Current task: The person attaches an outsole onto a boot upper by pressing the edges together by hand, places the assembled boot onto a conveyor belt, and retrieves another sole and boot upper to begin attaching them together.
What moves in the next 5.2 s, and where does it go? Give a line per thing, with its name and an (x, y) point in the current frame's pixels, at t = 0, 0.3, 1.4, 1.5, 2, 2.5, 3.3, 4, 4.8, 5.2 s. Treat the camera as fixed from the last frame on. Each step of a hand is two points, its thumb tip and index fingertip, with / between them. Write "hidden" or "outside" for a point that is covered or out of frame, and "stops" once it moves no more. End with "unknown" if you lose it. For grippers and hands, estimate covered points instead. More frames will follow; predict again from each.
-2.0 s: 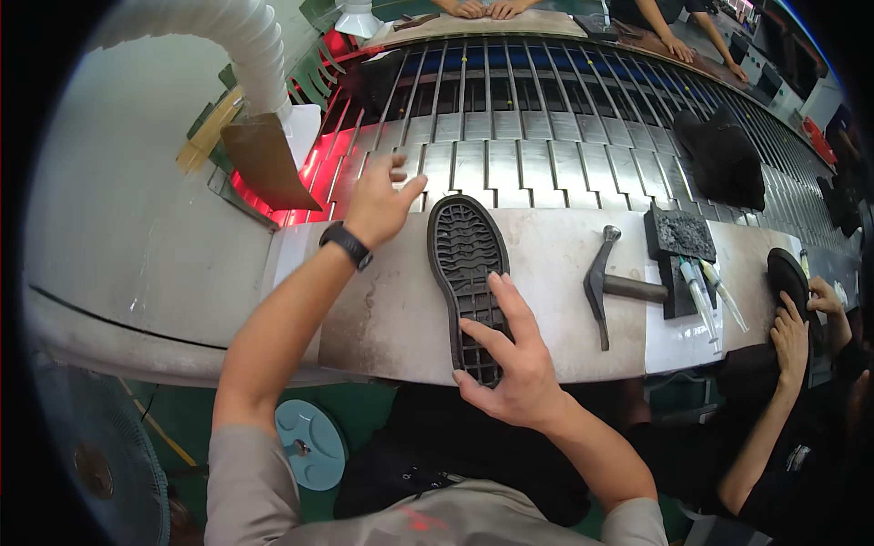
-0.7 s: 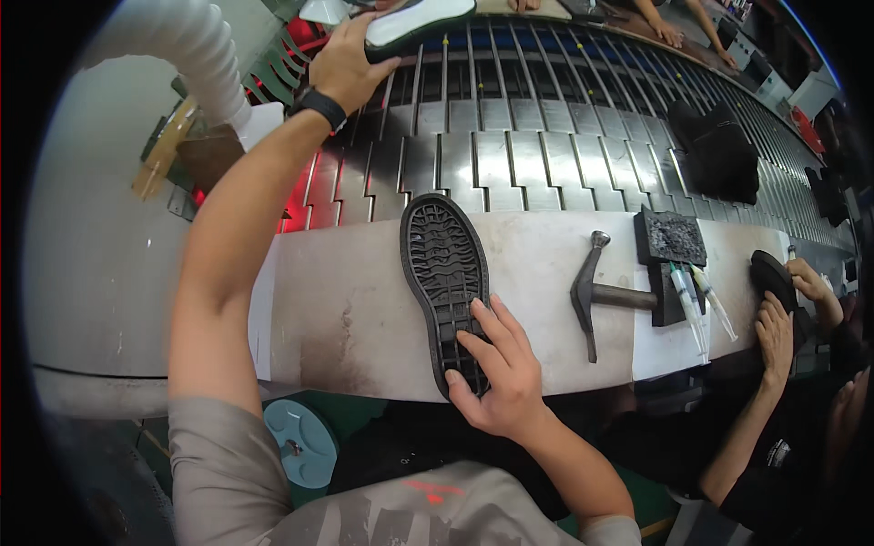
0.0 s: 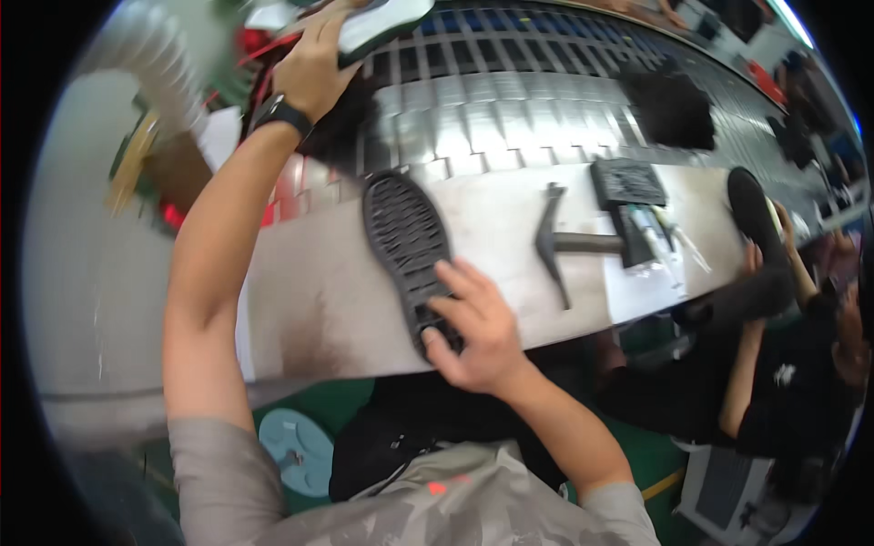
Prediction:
black rubber outsole: (412, 259) (436, 247) (427, 235) (424, 233) (420, 244) (419, 222) (449, 276) (449, 276) (449, 276) (426, 276)
black zippered boot upper: (358, 68) (401, 85) (362, 95) stops
black zippered boot upper: hidden hidden hidden hidden (255, 109) (298, 63) (348, 86) (517, 405) (551, 383) (550, 367)
left hand: (351, 56)/(335, 13) (411, 79)/(424, 54) (277, 70)/(276, 68) (270, 71)/(268, 71) (265, 94)/(249, 88) (286, 75)/(275, 63) (228, 182)/(225, 137) (491, 432)/(482, 325) (470, 257)/(456, 212) (369, 185)/(385, 180)
right hand: (432, 329)/(436, 300) (437, 313)/(445, 290) (438, 352)/(441, 298) (442, 348)/(444, 293) (456, 321)/(439, 302) (440, 334)/(432, 284) (464, 373)/(467, 359) (537, 388)/(494, 383) (548, 346)/(507, 337) (546, 335)/(506, 335)

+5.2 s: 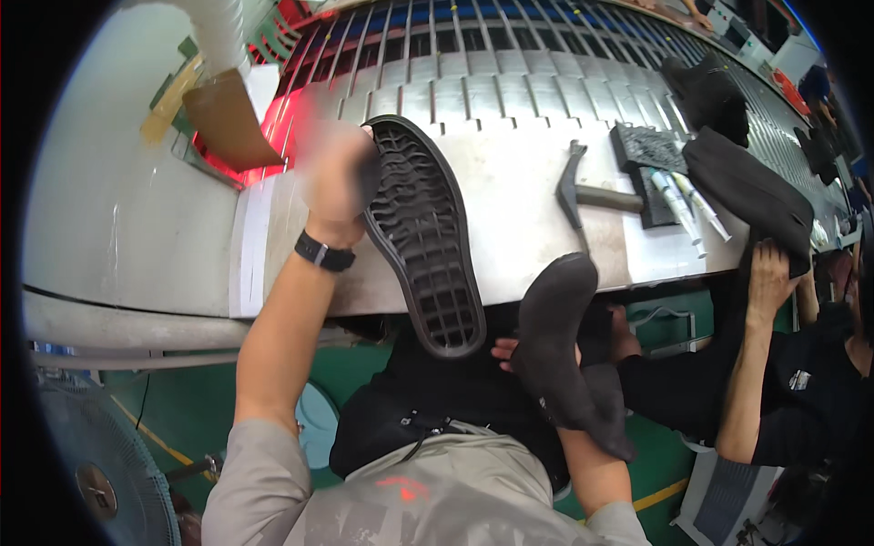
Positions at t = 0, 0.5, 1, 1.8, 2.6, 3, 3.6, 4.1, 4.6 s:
black rubber outsole: (423, 235) (394, 265) (399, 224) (399, 224) (388, 274) (438, 332) (444, 340) (442, 335) (453, 320)
black zippered boot upper: (563, 358) (575, 359) (578, 354) (534, 373) (541, 362) (558, 363) (560, 369) (546, 410) (518, 422)
left hand: (365, 131)/(383, 129) (310, 158)/(348, 156) (424, 339)/(426, 321) (401, 312)/(398, 305) (336, 206)/(362, 183) (359, 251)/(453, 253) (349, 251)/(446, 261) (328, 356)/(445, 243) (405, 453)/(470, 265)
right hand: (557, 322)/(512, 322) (560, 320)/(520, 326) (577, 314)/(520, 334) (549, 341)/(498, 345) (553, 337)/(500, 335) (565, 337)/(513, 335) (542, 354)/(511, 360) (523, 382)/(481, 395) (497, 382)/(458, 395)

